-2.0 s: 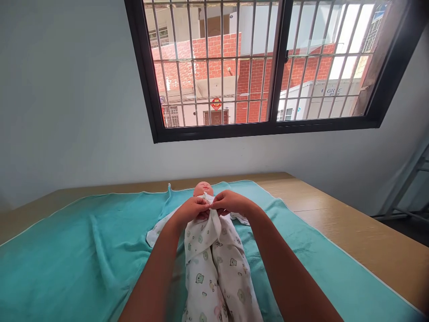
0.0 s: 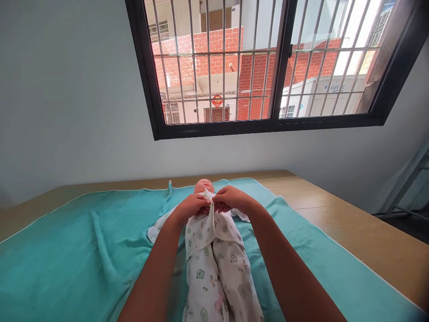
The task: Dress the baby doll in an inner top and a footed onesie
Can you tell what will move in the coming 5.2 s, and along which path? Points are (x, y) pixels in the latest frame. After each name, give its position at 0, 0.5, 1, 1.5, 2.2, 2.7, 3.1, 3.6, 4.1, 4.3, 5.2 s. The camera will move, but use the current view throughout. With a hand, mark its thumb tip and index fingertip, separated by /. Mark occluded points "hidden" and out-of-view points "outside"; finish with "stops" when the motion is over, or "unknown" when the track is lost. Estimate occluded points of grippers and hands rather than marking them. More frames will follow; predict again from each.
left hand: (215, 204)/(209, 208) (213, 203)/(207, 208) (215, 201)/(208, 206) (215, 204)/(208, 210) (213, 211)/(209, 209) (210, 209)/(214, 200) (213, 206)/(213, 195) (198, 199)/(202, 195) (204, 195)/(207, 190) (205, 194)/(205, 191) (204, 192)/(204, 192)
right hand: (214, 202)/(214, 207) (215, 207)/(214, 207) (213, 206)/(218, 207) (211, 208)/(219, 210) (204, 202)/(215, 210) (208, 199)/(214, 208) (206, 198)/(206, 204) (211, 191)/(213, 195) (205, 190)/(207, 197) stops

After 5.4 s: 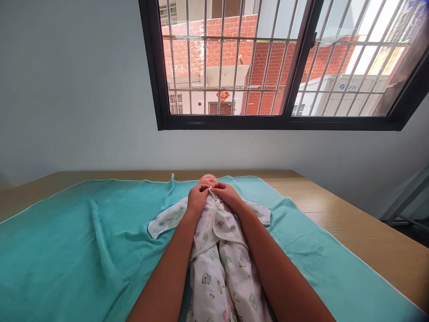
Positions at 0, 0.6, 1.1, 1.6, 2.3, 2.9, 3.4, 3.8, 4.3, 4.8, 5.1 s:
white printed baby top: (214, 216) (213, 216) (213, 216) (212, 215) (212, 215) (212, 214) (216, 218) (223, 220) (221, 224) (222, 224) (223, 228)
left hand: (212, 189)/(211, 189) (210, 188)/(210, 189) (209, 189)/(206, 187) (209, 190)/(205, 187) (210, 189)/(203, 187) (203, 195)/(208, 191) (203, 255)/(206, 241) (205, 251)/(206, 254) (187, 247)/(187, 253) (197, 259)/(199, 249) (197, 266)/(199, 267)
right hand: (212, 191)/(214, 192) (210, 192)/(211, 192) (211, 192)/(209, 192) (211, 191)/(210, 191) (209, 191)/(208, 193) (219, 187)/(217, 192) (245, 247)/(242, 236) (254, 248)/(251, 255) (252, 254)/(239, 252) (243, 264)/(239, 260) (252, 281)/(252, 283)

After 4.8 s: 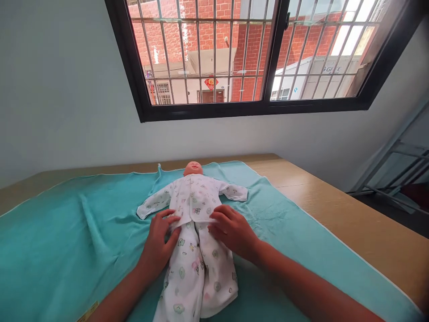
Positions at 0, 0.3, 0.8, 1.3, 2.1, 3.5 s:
white printed baby pants: (199, 266) (199, 266) (203, 262) (202, 266) (200, 264) (200, 256)
left hand: (176, 227)/(178, 220) (174, 231)/(176, 231) (203, 281)/(205, 283) (206, 286)/(219, 278) (217, 317)/outside (190, 264)/(192, 271)
right hand: (213, 226)/(210, 224) (217, 236)/(218, 238) (231, 290)/(244, 283) (234, 232)/(247, 242) (214, 223)/(223, 235) unknown

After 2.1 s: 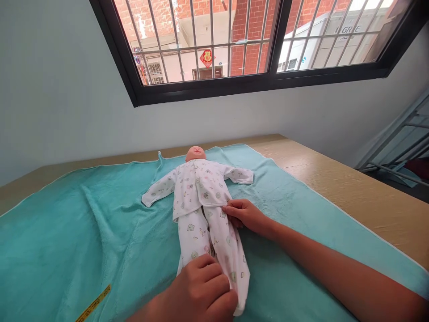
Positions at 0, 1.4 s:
left hand: (234, 297)/(226, 302) (202, 249)/(204, 255)

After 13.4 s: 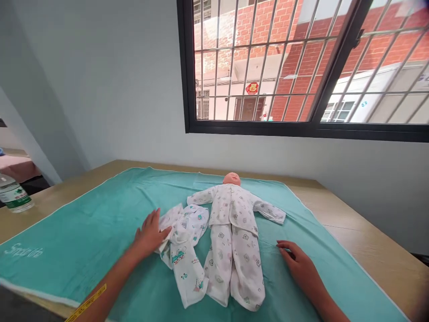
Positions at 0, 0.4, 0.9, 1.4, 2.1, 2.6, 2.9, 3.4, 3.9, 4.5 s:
white onesie with teal prints: (184, 243) (185, 230) (217, 201) (351, 296) (347, 274) (343, 272) stops
left hand: (170, 225)/(161, 209) (182, 232)/(179, 219) (207, 192)/(197, 181) (335, 280)/(329, 259) (335, 284)/(328, 257) unknown
right hand: (281, 248)/(277, 247) (283, 245)/(278, 246) (305, 237)/(300, 237) outside (318, 231)/(313, 228) (324, 237)/(318, 236) (330, 236)/(324, 234) (293, 213)/(292, 214) (230, 185)/(235, 185) (234, 185)/(232, 188)

